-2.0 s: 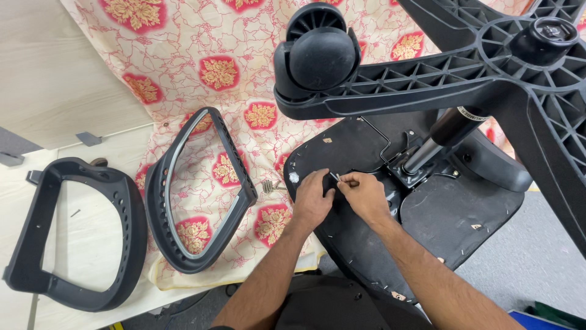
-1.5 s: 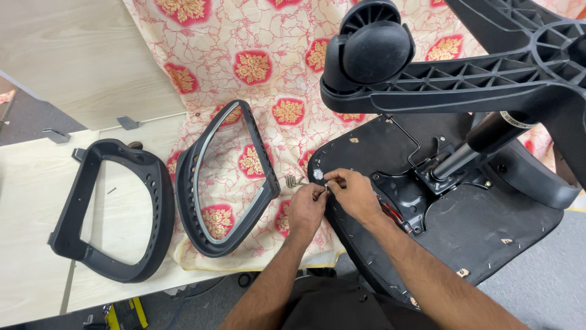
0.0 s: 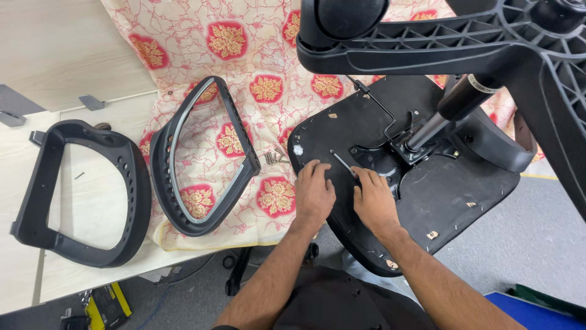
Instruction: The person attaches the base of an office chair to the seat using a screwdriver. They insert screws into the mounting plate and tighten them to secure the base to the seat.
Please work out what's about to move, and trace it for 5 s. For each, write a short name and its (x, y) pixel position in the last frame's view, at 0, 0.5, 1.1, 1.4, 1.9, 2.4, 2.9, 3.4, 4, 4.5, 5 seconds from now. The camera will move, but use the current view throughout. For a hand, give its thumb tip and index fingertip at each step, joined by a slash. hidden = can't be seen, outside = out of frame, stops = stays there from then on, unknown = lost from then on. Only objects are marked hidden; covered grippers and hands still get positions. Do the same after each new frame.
red and black screwdriver: (353, 174) (376, 192) (416, 208) (434, 202) (475, 166) (458, 175) (485, 164) (537, 155) (549, 143) (543, 143) (531, 143)
black office chair seat: (398, 170) (411, 168) (404, 165) (401, 163) (390, 166) (426, 162) (425, 168) (435, 168) stops
five-legged chair base with casters: (548, 23) outside outside outside outside (579, 14) stops
left hand: (329, 181)/(327, 164) (359, 206)/(363, 178) (392, 216)/(391, 190) (413, 217)/(406, 199) (437, 209)/(431, 204) (455, 192)/(442, 189) (487, 178)/(474, 175) (512, 158)/(511, 154) (468, 172)/(455, 152) stops
right hand: (357, 190)/(354, 168) (384, 212)/(385, 191) (421, 219)/(419, 201) (443, 203)/(443, 198) (485, 175)/(479, 168) (485, 169)/(505, 148) (540, 166)/(534, 137) (545, 167)/(540, 144) (538, 147)/(535, 138) (532, 148)/(528, 139) (525, 156)/(516, 145)

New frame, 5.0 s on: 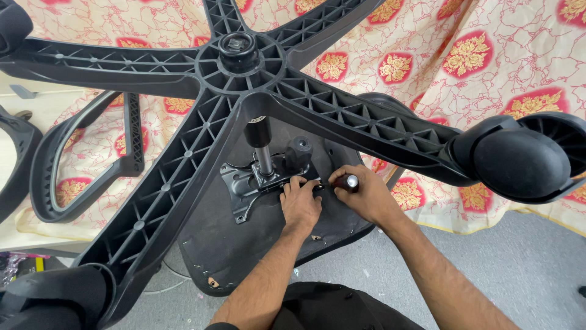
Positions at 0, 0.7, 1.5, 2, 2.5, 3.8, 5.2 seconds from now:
red and black screwdriver: (343, 182) (342, 182) (334, 160) (330, 154) stops
left hand: (320, 201)/(316, 183) (320, 198)/(317, 182) (335, 172)/(334, 154) (335, 164)/(329, 140) (332, 161)/(332, 143) (338, 165)/(334, 151) (338, 165)/(329, 143)
right hand: (337, 194)/(335, 182) (348, 187)/(338, 174) (337, 165)/(333, 142) (331, 158)/(337, 148) (328, 155)/(337, 157) (331, 152)/(333, 139) (330, 152)/(335, 146)

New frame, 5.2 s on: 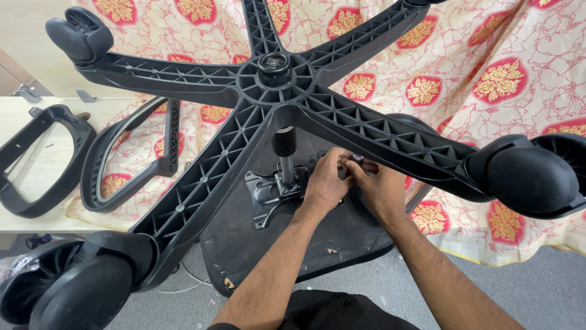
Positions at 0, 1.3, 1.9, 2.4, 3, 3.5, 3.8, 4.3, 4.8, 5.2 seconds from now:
red and black screwdriver: (351, 163) (350, 161) (353, 165) (353, 165) (352, 168) (341, 164) (339, 163) (337, 165) (341, 164) (344, 164)
left hand: (356, 178)/(349, 157) (351, 167)/(352, 151) (359, 174)/(357, 155) (356, 171)/(353, 157) (357, 171)/(355, 156) (361, 171)/(344, 162) (359, 171)/(342, 162) (355, 174)/(339, 162) (344, 169)/(341, 154) (346, 171)/(344, 157)
right hand: (349, 164)/(354, 159) (350, 168)/(354, 157) (352, 167)/(360, 160) (353, 166)/(354, 154) (356, 164)/(353, 156) (367, 169)/(382, 140) (372, 156)/(369, 156) (384, 140)/(373, 132) (342, 169)/(345, 149) (347, 170)/(350, 154)

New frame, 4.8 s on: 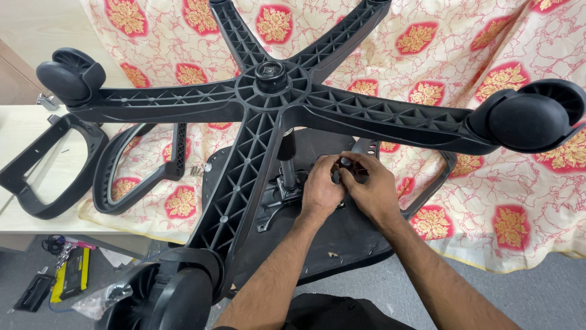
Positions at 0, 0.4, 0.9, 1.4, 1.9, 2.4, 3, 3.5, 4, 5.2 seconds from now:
red and black screwdriver: (342, 167) (345, 167) (349, 170) (351, 173) (353, 171) (352, 170) (354, 169) (353, 167) (351, 164) (348, 161)
left hand: (345, 172)/(342, 158) (348, 174)/(345, 161) (352, 182)/(351, 158) (356, 181)/(354, 160) (360, 181)/(357, 160) (360, 178)/(355, 160) (359, 179)/(356, 156) (355, 177)/(353, 154) (355, 177)/(352, 155) (352, 173)/(349, 155)
right hand: (343, 171)/(345, 152) (348, 172)/(351, 158) (348, 173)/(356, 162) (348, 175)/(357, 164) (353, 175)/(356, 163) (355, 175)/(358, 158) (355, 170)/(359, 156) (353, 167)/(356, 153) (353, 165)/(354, 151) (346, 163)/(348, 152)

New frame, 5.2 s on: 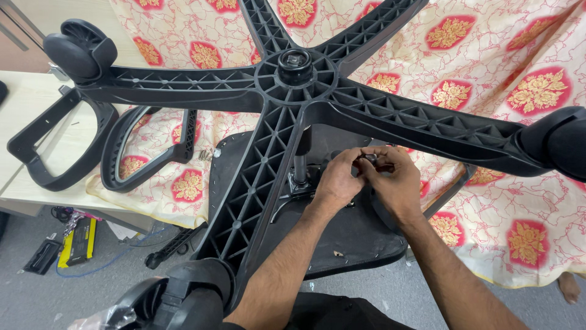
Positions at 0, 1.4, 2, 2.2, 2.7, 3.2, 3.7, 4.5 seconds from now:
red and black screwdriver: (365, 162) (372, 165) (377, 165) (378, 168) (370, 161) stops
left hand: (368, 175)/(367, 155) (373, 177)/(369, 158) (377, 177)/(379, 154) (374, 176)/(373, 160) (372, 168)/(370, 155) (373, 175)/(367, 157) stops
right hand: (364, 164)/(367, 152) (370, 166)/(376, 155) (381, 165)/(387, 147) (374, 168)/(378, 154) (372, 164)/(379, 148) (373, 165)/(372, 154) (369, 172)/(369, 157) (372, 168)/(373, 150)

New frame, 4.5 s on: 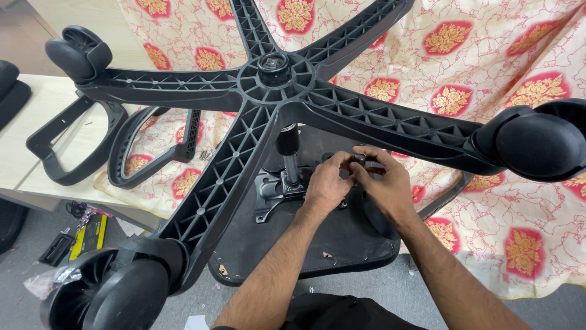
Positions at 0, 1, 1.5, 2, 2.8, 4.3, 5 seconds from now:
red and black screwdriver: (354, 163) (362, 164) (358, 170) (359, 170) (353, 171) (356, 172) (352, 178)
left hand: (357, 177)/(352, 161) (364, 179)/(360, 161) (360, 185)/(357, 168) (360, 187)/(350, 171) (352, 181)/(349, 171) (360, 187)/(356, 169) (360, 188)/(353, 174)
right hand: (355, 168)/(357, 151) (360, 159)/(365, 151) (355, 172)/(362, 159) (355, 174)/(363, 161) (350, 175)/(348, 154) (357, 173)/(361, 159) (353, 183)/(352, 163)

